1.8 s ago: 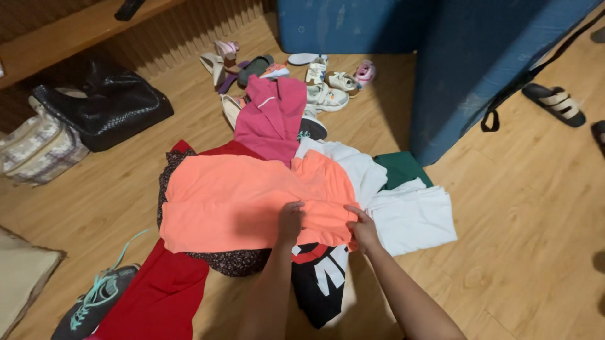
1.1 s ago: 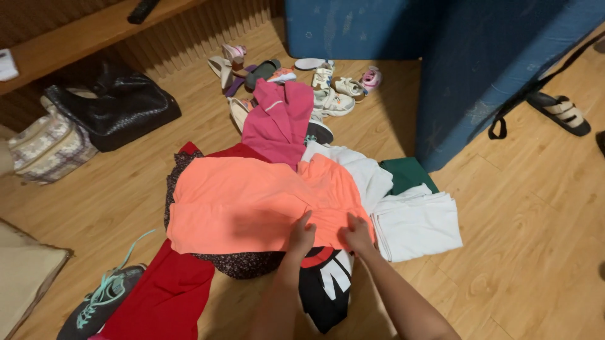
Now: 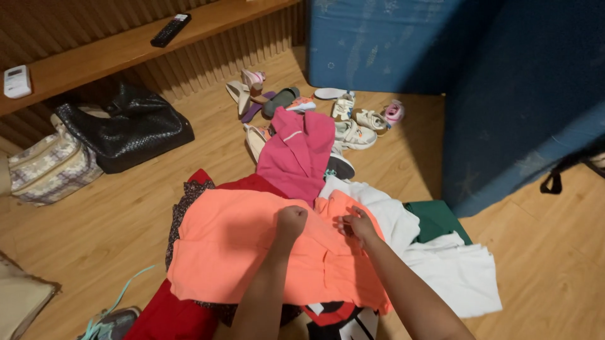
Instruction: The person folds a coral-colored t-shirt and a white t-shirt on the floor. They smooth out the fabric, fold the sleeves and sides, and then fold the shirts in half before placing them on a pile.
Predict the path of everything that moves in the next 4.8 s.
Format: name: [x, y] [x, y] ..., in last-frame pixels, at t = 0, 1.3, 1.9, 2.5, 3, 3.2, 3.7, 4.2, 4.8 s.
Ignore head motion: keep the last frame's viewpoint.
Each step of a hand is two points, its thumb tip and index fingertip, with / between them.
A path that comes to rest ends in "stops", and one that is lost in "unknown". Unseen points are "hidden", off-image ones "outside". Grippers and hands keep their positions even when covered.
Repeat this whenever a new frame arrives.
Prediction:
left hand: [303, 212]/[304, 215] [287, 223]/[284, 219] [292, 245]/[288, 231] [335, 228]/[316, 220] [332, 231]/[320, 230] [326, 234]/[325, 228] [325, 273]/[321, 263] [322, 269]/[322, 263] [323, 231]/[320, 223]
right hand: [344, 215]/[353, 207] [383, 219]/[379, 224] [366, 232]/[370, 229] [358, 232]/[365, 229] [355, 231]/[357, 235] [363, 229]/[364, 231] [362, 261]/[368, 270] [368, 256]/[369, 257] [380, 225]/[384, 228]

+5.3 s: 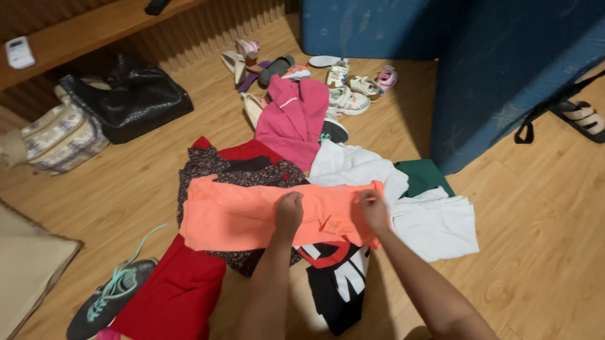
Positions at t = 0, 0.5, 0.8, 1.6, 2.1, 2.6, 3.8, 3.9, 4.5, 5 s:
left hand: [301, 197]/[303, 196] [248, 203]/[248, 205] [229, 194]/[211, 193] [208, 218]/[204, 214] [290, 223]/[293, 220] [337, 241]/[330, 222] [323, 208]/[324, 210] [320, 206]/[321, 209] [321, 205]/[317, 206] [325, 201]/[311, 191]
right hand: [362, 197]/[363, 194] [303, 224]/[302, 213] [305, 224]/[306, 219] [308, 222]/[313, 218] [345, 226]/[347, 221] [356, 248]/[357, 217] [365, 206]/[361, 202] [369, 203]/[368, 202] [369, 215]/[367, 212] [365, 188]/[375, 189]

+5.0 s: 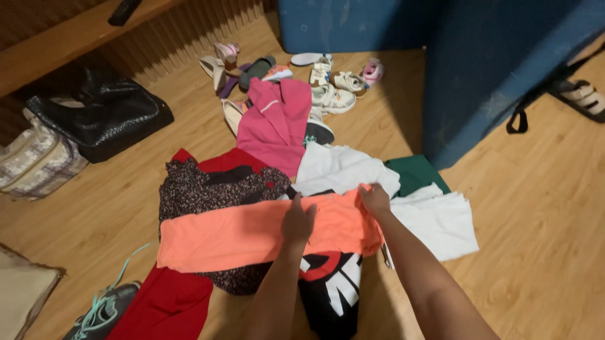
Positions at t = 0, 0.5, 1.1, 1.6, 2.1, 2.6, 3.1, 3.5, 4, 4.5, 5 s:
coral t-shirt: [270, 230] [273, 224] [275, 230] [287, 231] [298, 228] [299, 226] [296, 224] [320, 221] [327, 214] [340, 215] [340, 216]
left hand: [315, 203]/[301, 193] [315, 200]/[307, 192] [304, 233]/[279, 213] [277, 229]/[267, 209] [227, 235]/[219, 223] [213, 250]/[182, 245] [206, 244]/[198, 238] [296, 236]/[294, 227] [319, 237]/[317, 214] [323, 240]/[323, 223] [304, 220]/[291, 216]
right hand: [358, 185]/[369, 185] [345, 198]/[340, 191] [321, 226]/[332, 205] [276, 232]/[264, 216] [247, 244]/[241, 228] [271, 252]/[268, 230] [260, 234]/[268, 229] [282, 208]/[290, 201] [347, 200]/[347, 192] [387, 205]/[389, 197] [349, 216]/[352, 202]

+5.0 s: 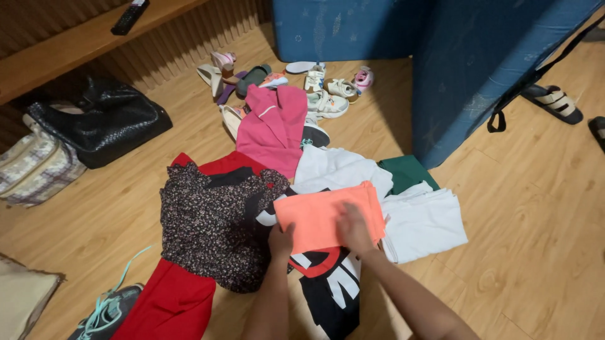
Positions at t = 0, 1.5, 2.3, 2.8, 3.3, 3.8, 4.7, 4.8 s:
coral t-shirt: [329, 218] [369, 230] [377, 244] [380, 243] [379, 263] [379, 288] [320, 248] [315, 239]
black printed t-shirt: [326, 279] [326, 279] [326, 279] [326, 279] [326, 279] [326, 279] [281, 216] [299, 166]
left hand: [295, 224]/[283, 221] [371, 228]/[347, 211] [412, 249]/[403, 222] [386, 214]/[365, 192] [374, 258]/[348, 238] [369, 301]/[370, 275] [313, 275]/[306, 252] [315, 262]/[303, 246]
right hand: [337, 217]/[340, 203] [395, 246]/[370, 248] [403, 209]/[374, 213] [406, 211]/[377, 216] [403, 244]/[383, 247] [388, 267]/[372, 265] [287, 313]/[280, 271] [322, 201]/[339, 179]

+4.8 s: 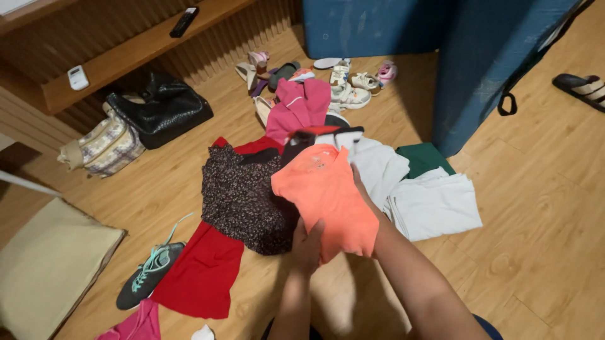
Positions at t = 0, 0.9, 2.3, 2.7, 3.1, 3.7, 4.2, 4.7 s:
coral t-shirt: [326, 200] [329, 221] [335, 276] [343, 283] [347, 299] [351, 296] [344, 280] [346, 272]
black printed t-shirt: [317, 139] [313, 194] [313, 194] [313, 194] [313, 194] [313, 194] [308, 182] [286, 184]
left hand: [325, 218]/[316, 207] [327, 229]/[318, 213] [328, 285]/[317, 270] [333, 287]/[326, 270] [322, 277]/[311, 264] [318, 260]/[314, 264] [316, 224]/[303, 200] [259, 192]/[251, 186]
right hand: [334, 170]/[351, 154] [350, 201]/[344, 210] [351, 285]/[353, 276] [360, 291]/[354, 297] [356, 281]/[361, 269] [361, 223]/[368, 236] [332, 262]/[344, 237] [338, 238]/[342, 227]

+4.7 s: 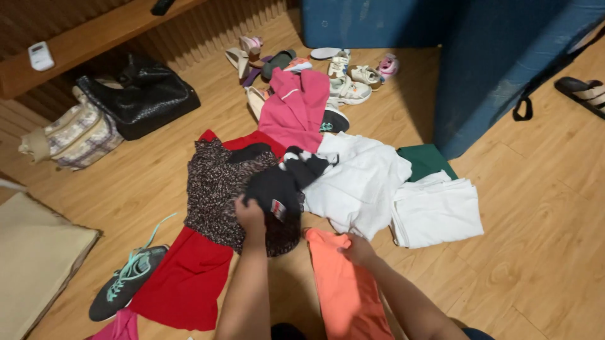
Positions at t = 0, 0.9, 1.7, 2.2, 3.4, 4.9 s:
coral t-shirt: [346, 285] [322, 231] [330, 213] [325, 220] [337, 253] [327, 248]
black printed t-shirt: [284, 192] [245, 187] [230, 191] [236, 201] stops
dark floral garment: [217, 194] [197, 188] [180, 188] [182, 199] stops
crumpled white garment: [357, 181] [354, 158] [358, 146] stops
left hand: [252, 199]/[244, 192] [289, 208]/[293, 199] [254, 202]/[249, 205] [312, 250]/[309, 237] [369, 292]/[358, 253] [364, 259]/[360, 268]
right hand: [338, 249]/[342, 237] [330, 192]/[332, 184] [331, 171]/[336, 154] [340, 239]/[345, 220] [321, 231]/[316, 216] [411, 215]/[414, 211]

